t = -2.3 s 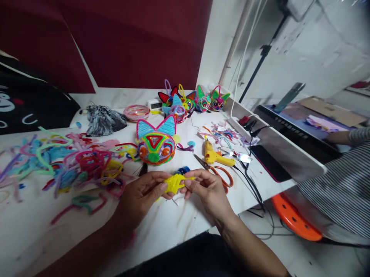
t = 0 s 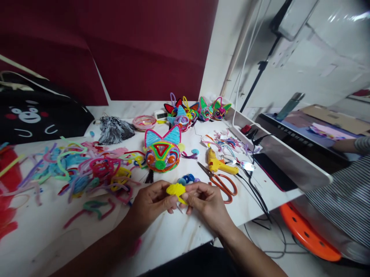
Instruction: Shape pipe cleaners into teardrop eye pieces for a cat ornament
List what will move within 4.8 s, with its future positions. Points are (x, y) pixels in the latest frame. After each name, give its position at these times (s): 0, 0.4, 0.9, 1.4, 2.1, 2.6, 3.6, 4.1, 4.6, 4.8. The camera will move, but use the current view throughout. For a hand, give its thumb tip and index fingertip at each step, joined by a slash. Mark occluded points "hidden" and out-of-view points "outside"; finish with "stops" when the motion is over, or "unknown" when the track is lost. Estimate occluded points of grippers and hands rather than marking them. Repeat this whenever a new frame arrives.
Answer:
yellow pipe cleaner piece: (176, 190) (173, 187) (176, 189) (176, 190) (177, 193) (175, 193) (99, 175) (90, 177) (79, 179) (79, 179)
pile of colorful pipe cleaner scraps: (87, 169) (87, 169) (87, 169) (87, 169) (87, 169) (87, 169) (87, 169) (80, 166) (65, 171) (65, 171)
left hand: (179, 198)/(175, 196) (177, 195)/(173, 197) (176, 195)/(175, 204) (174, 196)/(174, 207) (175, 200)/(175, 207) (174, 200)/(174, 207) (98, 162)/(97, 163) (131, 167)/(135, 164) (140, 246)/(156, 222) (155, 247)/(172, 221)
right hand: (181, 196)/(182, 192) (181, 195)/(177, 186) (180, 196)/(180, 194) (181, 198)/(179, 186) (183, 197)/(180, 193) (180, 197)/(178, 200) (176, 220)/(166, 219) (185, 207)/(176, 202) (218, 190)/(212, 181) (216, 188)/(209, 184)

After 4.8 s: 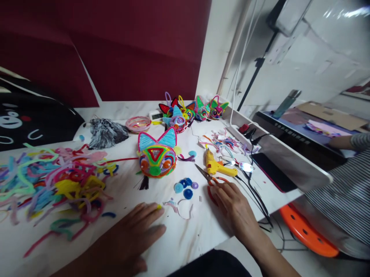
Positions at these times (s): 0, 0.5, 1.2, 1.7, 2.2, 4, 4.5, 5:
large cat ornament with blue and pink ears: (157, 157) (157, 157) (156, 142) (158, 123) (192, 144) (209, 184) (205, 179) (208, 187)
left hand: (151, 261)/(169, 232) (144, 170)/(131, 161) (148, 159)/(133, 150) (148, 142)/(128, 130) (171, 164)/(160, 150) (185, 197)/(179, 157) (188, 201)/(185, 164) (181, 209)/(183, 166)
right hand: (215, 193)/(208, 189) (178, 171)/(183, 145) (169, 165)/(163, 144) (173, 139)/(171, 115) (206, 160)/(206, 143) (225, 191)/(223, 169) unknown

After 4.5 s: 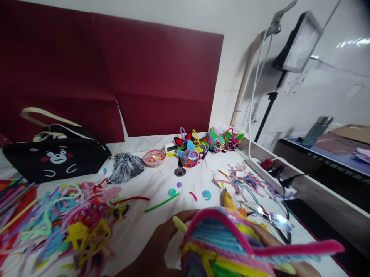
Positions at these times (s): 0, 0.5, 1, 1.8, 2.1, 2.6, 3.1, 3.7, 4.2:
large cat ornament with blue and pink ears: (227, 250) (232, 270) (207, 224) (163, 176) (160, 173) (160, 172) (164, 176) (180, 186) (218, 195)
left hand: outside/(200, 222) outside/(198, 224) outside/(179, 201) (153, 211)/(147, 176) (151, 206)/(144, 179) (151, 198)/(145, 174) (158, 200)/(150, 175) (172, 216)/(163, 179) (168, 200)/(172, 191)

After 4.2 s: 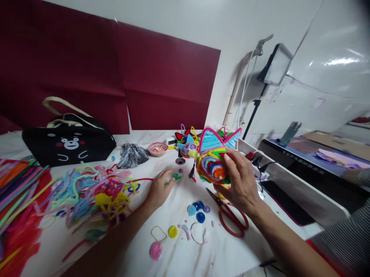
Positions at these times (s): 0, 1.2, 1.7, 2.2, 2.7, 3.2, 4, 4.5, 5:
large cat ornament with blue and pink ears: (215, 162) (223, 178) (218, 177) (215, 178) (214, 180) (213, 179) (213, 180) (214, 182) (207, 173)
pink pipe cleaner loop: hidden hidden hidden hidden hidden hidden (159, 147) (155, 140) (137, 151)
left hand: (174, 178)/(176, 172) (162, 153)/(159, 154) unknown
right hand: (216, 178)/(226, 157) (223, 198)/(239, 176) (219, 200)/(232, 178) (217, 202)/(228, 180) (217, 205)/(228, 182) (214, 204)/(227, 180) (214, 205)/(226, 182) (216, 206)/(226, 182) (204, 194)/(216, 168)

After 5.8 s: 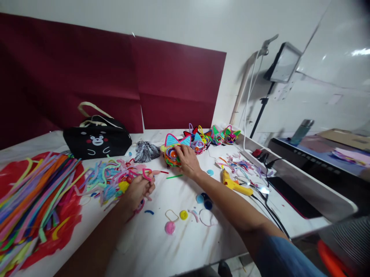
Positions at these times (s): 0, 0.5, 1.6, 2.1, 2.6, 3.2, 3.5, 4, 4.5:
pink pipe cleaner loop: (148, 175) (152, 177) (175, 188) (176, 186) (178, 190) (177, 190) (173, 190) (164, 193) (136, 174)
short orange pipe cleaner piece: hidden hidden (177, 189) (179, 187) (182, 189) (182, 190) (193, 180) (186, 192) (161, 191)
left hand: (157, 179)/(159, 174) (160, 180)/(161, 177) (173, 187)/(173, 188) (174, 183)/(169, 188) (178, 185)/(173, 190) (173, 184)/(169, 189) (170, 182)/(166, 187) (166, 182)/(164, 186) (144, 173)/(143, 171)
right hand: (176, 166)/(175, 146) (177, 166)/(175, 149) (182, 186)/(176, 185) (182, 184)/(182, 183) (177, 189)/(180, 193) (181, 185)/(178, 184) (189, 176)/(188, 173) (183, 189)/(182, 187) (166, 187)/(162, 187)

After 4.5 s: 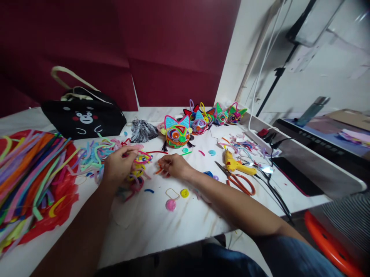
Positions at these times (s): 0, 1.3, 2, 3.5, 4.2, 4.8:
pink pipe cleaner loop: (131, 154) hidden (170, 162) (179, 164) stops
pile of colorful pipe cleaner scraps: (103, 160) (108, 159) (113, 159) (119, 165) stops
left hand: (139, 153)/(139, 150) (149, 162)/(148, 161) (171, 154)/(168, 153) (131, 142)/(131, 139) unknown
right hand: (164, 167)/(160, 167) (204, 191)/(195, 193) (172, 155)/(172, 152) (180, 161)/(178, 162) stops

